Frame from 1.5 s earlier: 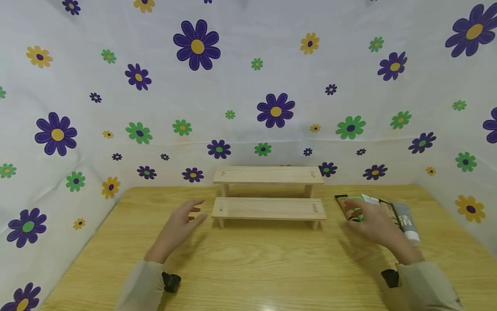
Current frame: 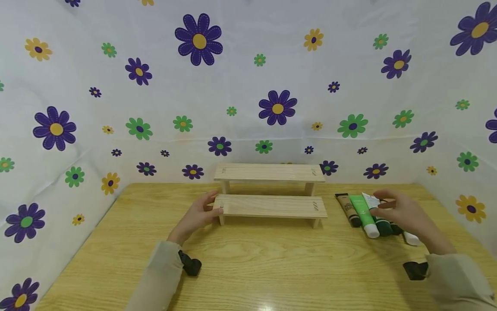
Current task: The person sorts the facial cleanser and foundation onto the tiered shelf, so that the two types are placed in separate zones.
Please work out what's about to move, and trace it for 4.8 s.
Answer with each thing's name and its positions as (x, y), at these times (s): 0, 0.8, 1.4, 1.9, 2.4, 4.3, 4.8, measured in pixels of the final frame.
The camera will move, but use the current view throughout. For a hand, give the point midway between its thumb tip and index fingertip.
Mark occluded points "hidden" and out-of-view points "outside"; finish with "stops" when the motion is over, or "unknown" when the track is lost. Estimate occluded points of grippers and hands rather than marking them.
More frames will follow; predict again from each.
gray cleanser tube with white cap: (409, 233) (409, 233) (409, 233) (409, 233) (409, 233) (407, 216) (400, 204)
right hand: (370, 201) (404, 199) (415, 203) (417, 210) (416, 212) (409, 211) (404, 199)

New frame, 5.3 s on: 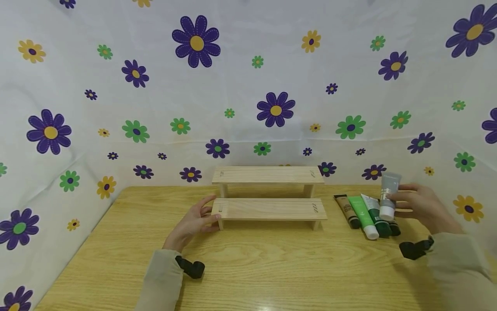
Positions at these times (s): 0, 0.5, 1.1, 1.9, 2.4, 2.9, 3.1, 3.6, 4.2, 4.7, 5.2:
gray cleanser tube with white cap: (388, 195) (380, 190) (368, 185) (352, 180) (343, 177) (332, 175) (328, 174) (315, 172) (303, 170) (295, 169) (289, 165)
right hand: (392, 190) (383, 186) (370, 180) (355, 173) (344, 170) (333, 168) (329, 167) (318, 165) (307, 164) (300, 163) (294, 161)

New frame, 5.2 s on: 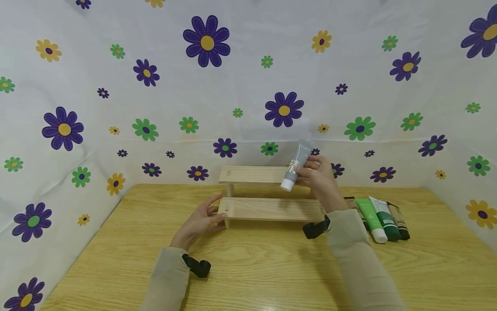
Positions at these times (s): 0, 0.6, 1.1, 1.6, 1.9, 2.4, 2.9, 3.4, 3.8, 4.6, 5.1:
gray cleanser tube with white cap: (296, 166) (291, 160) (285, 158) (281, 158) (275, 157) (267, 156) (252, 153) stops
right hand: (301, 162) (295, 159) (288, 157) (282, 156) (275, 155) (268, 155) (254, 154) (253, 156) (256, 161) (281, 157) (295, 157)

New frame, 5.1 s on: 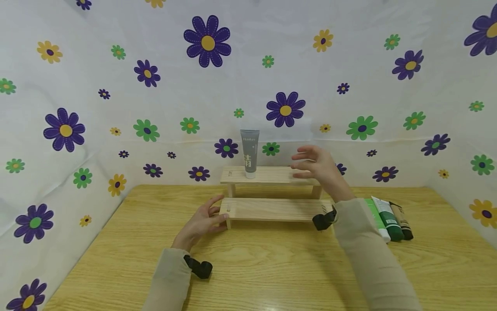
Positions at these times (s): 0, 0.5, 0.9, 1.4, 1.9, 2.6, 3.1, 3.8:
right hand: (296, 157) (312, 157) (323, 157) (337, 163) (348, 170) (361, 177) (368, 183) (381, 192)

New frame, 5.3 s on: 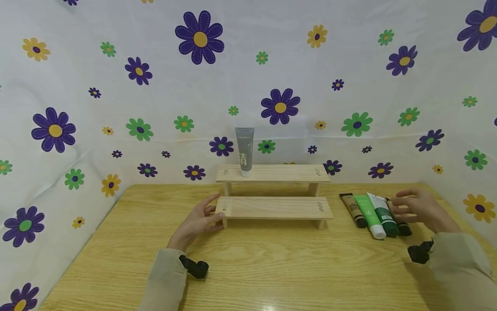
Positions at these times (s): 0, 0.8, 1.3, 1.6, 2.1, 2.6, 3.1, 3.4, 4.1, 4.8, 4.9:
white and dark green cleanser tube: (384, 215) (383, 216) (380, 214) (385, 205) (380, 194) (373, 184) (364, 177) (360, 174) (348, 169) (337, 164) (335, 162)
beige foundation tube with black cap: (398, 217) (409, 225) (409, 223) stops
right hand: (392, 198) (386, 207) (382, 206) (387, 199) (382, 189) (375, 179) (365, 173) (361, 169) (349, 164) (340, 160) (338, 159)

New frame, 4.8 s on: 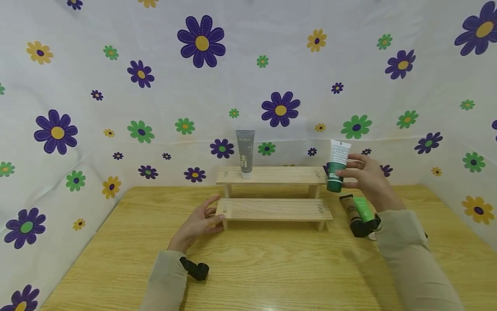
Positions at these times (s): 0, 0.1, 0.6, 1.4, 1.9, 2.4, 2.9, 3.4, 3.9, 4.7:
white and dark green cleanser tube: (337, 166) (335, 164) (327, 160) (315, 159) (308, 157) (300, 156) (289, 155) (278, 156) stops
right hand: (340, 162) (338, 161) (329, 158) (319, 156) (311, 156) (304, 154) (294, 153) (282, 155) (279, 156) (300, 157)

